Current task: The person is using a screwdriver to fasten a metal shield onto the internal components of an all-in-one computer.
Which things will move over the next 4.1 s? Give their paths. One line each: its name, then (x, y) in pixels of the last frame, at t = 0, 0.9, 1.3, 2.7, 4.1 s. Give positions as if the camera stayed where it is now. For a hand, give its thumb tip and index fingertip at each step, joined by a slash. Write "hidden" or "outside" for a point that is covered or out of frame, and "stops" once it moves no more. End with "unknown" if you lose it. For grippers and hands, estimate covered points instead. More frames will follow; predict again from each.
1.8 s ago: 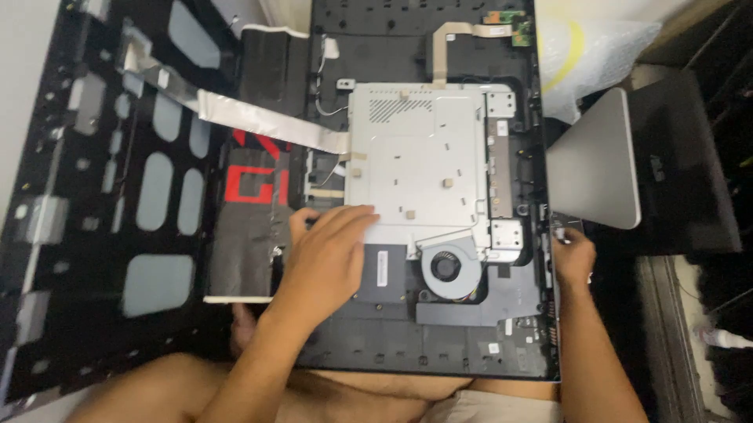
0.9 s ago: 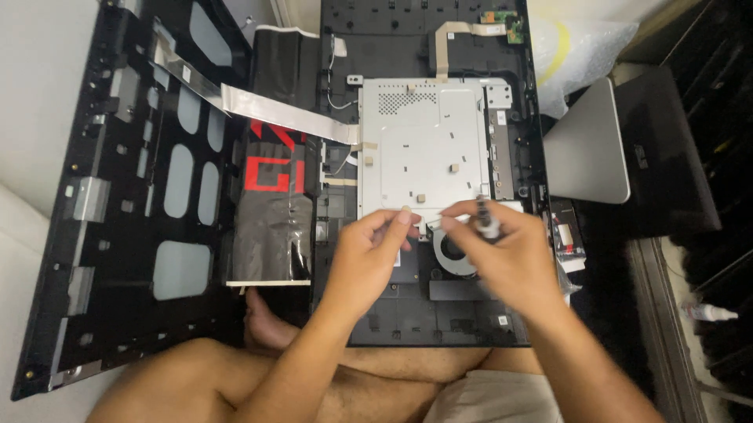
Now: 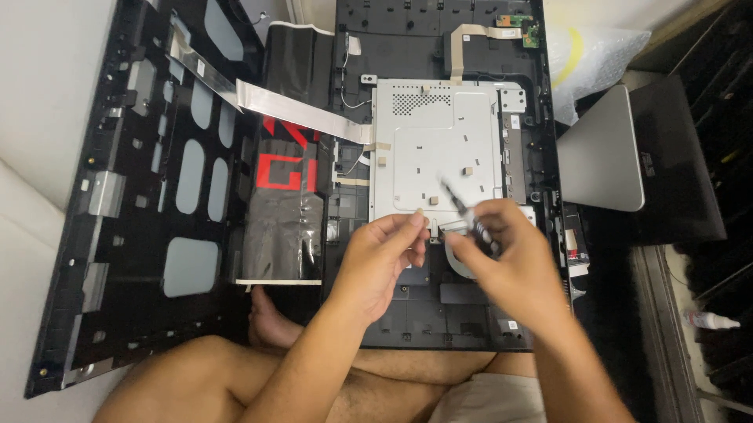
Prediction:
black and white screwdriver: (475, 226) (505, 245) (502, 247) (628, 216) (501, 237)
tiny silver screw: (424, 214) (425, 217) (423, 218) (543, 214) (441, 240)
left hand: (423, 216)/(429, 226) (412, 215)/(423, 215) (413, 213)/(425, 216) (426, 242)/(431, 214) (419, 295)/(427, 220)
right hand: (451, 236)/(471, 216) (511, 259)/(521, 251) (508, 260)/(518, 253) (636, 216)/(708, 193) (500, 247)/(535, 208)

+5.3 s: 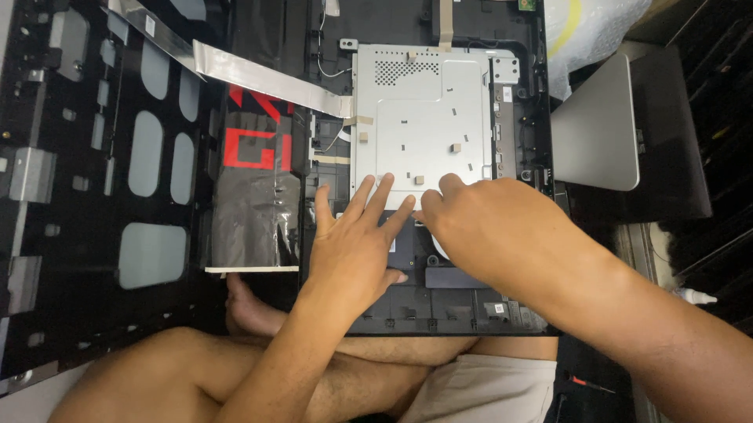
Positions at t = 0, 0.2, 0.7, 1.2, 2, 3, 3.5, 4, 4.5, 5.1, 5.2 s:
left hand: (400, 278)/(410, 199) (400, 278)/(409, 198) (398, 278)/(410, 200) (399, 277)/(408, 201) (399, 277)/(410, 198) (399, 277)/(410, 199) (400, 277)/(409, 197) (400, 277)/(408, 198) (401, 276)/(409, 198) (414, 278)/(411, 196) (418, 275)/(409, 196)
right hand: (466, 224)/(451, 220) (473, 220)/(451, 221) (413, 206)/(454, 193) (464, 218)/(446, 222) (462, 216)/(460, 230) (433, 207)/(461, 222) (430, 228)/(441, 212) (466, 222)/(441, 218) (475, 230)/(449, 228) (458, 229)/(438, 218) (461, 230)/(438, 227)

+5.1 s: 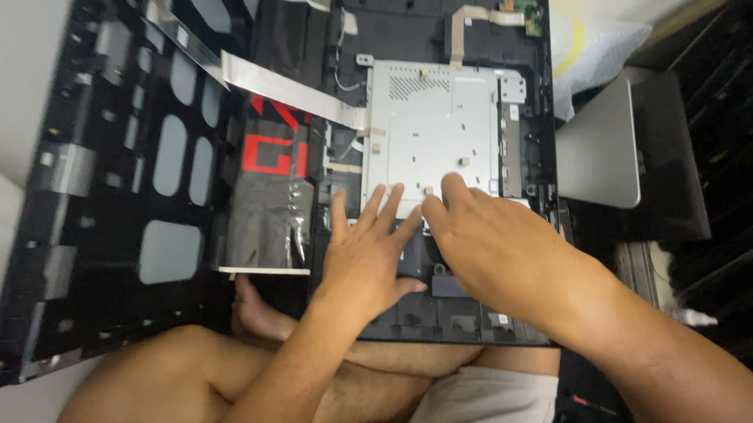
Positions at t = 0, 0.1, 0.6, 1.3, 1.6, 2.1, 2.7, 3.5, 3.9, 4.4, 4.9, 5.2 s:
left hand: (421, 287)/(420, 206) (424, 283)/(419, 206) (405, 194)/(420, 163) (478, 133)/(469, 86) stops
right hand: (467, 238)/(448, 227) (469, 239)/(448, 236) (492, 248)/(458, 246) (465, 248)/(452, 253) (455, 244)/(445, 253) (446, 246)/(436, 251) (479, 245)/(453, 243) (479, 239)/(456, 243) (485, 243)/(457, 244) (479, 243)/(455, 245) (470, 243)/(450, 244) (447, 242)/(437, 243)

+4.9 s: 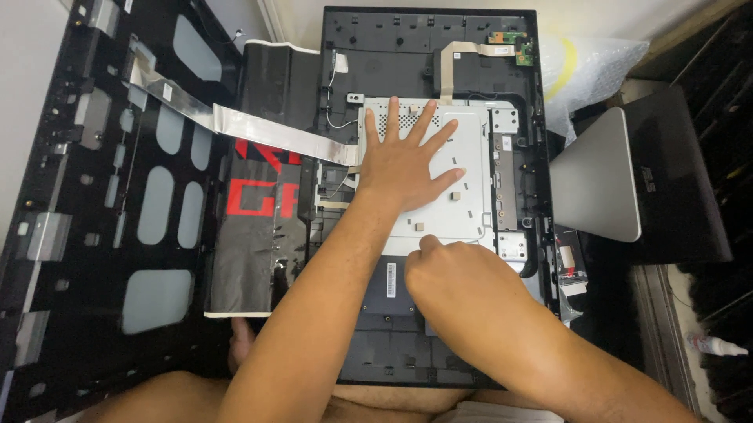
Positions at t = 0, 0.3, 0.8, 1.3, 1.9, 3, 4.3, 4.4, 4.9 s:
black and white screwdriver: hidden hidden (605, 297) (548, 237) (560, 239) (555, 244) (550, 241) stops
left hand: (464, 170)/(454, 121) (466, 170)/(455, 120) (469, 171)/(458, 120) (470, 169)/(460, 120) (469, 169)/(460, 120) (471, 166)/(459, 121) (402, 266)/(401, 229) stops
right hand: (459, 286)/(439, 288) (436, 285)/(426, 285) (572, 297)/(593, 265) (586, 252)/(549, 271) (598, 249)/(550, 232) (590, 251)/(555, 272) (540, 244)/(542, 254) (536, 242)/(541, 243) (538, 245)/(542, 245)

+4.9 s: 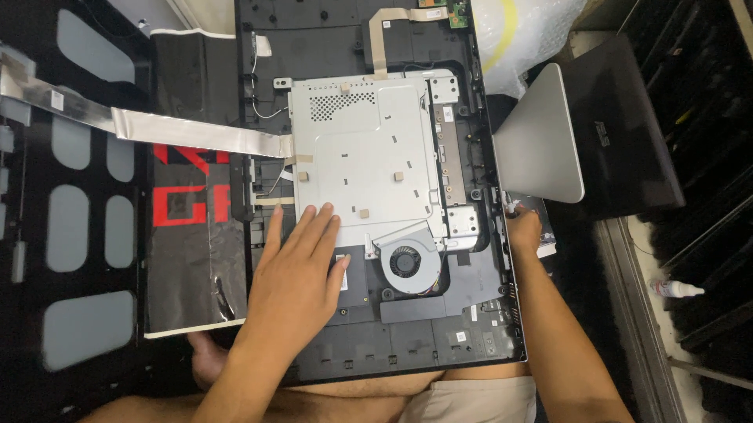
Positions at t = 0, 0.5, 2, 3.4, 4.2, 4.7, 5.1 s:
black and white screwdriver: (513, 209) (511, 210) (538, 218) (432, 357) (443, 293) (516, 319) (484, 310)
left hand: (344, 258)/(336, 219) (344, 257)/(336, 219) (428, 255)/(441, 217) (385, 309)/(397, 313) (356, 288)/(368, 281) (378, 302)/(383, 303) (373, 294)/(378, 293)
right hand: (502, 214)/(506, 213) (503, 212)/(505, 216) (522, 211)/(524, 213) (393, 320)/(421, 286) (424, 315)/(437, 284) (514, 315)/(544, 308) (487, 299)/(526, 281)

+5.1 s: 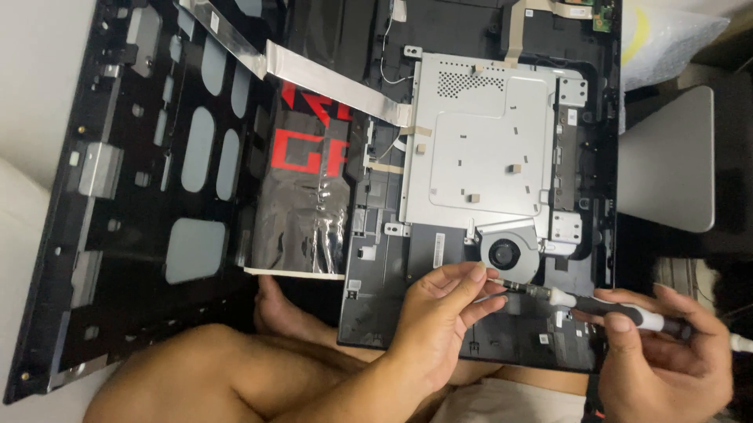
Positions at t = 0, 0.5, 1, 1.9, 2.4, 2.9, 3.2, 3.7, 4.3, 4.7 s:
black and white screwdriver: (606, 309) (573, 284) (574, 278) (621, 234) (429, 171) (414, 177) (411, 177) hidden hidden hidden
tiny silver screw: (491, 280) (477, 259) (480, 260) (529, 245) hidden hidden hidden hidden hidden hidden
left hand: (481, 272)/(484, 273) (469, 261)/(474, 260) (473, 262)/(477, 261) (475, 260)/(472, 254) (379, 219)/(401, 194) (380, 218)/(395, 206) (380, 219)/(396, 208) (391, 214)/(390, 188) (388, 218)/(377, 205) (390, 216)/(367, 190)
right hand: (616, 300)/(662, 290) (584, 281)/(624, 267) (585, 277)/(655, 258) (604, 247)/(670, 208) (425, 188)/(416, 151) (417, 193)/(400, 156) (410, 195)/(395, 156) (396, 178)/(439, 170) (408, 191)/(420, 168) (447, 182)/(417, 181)

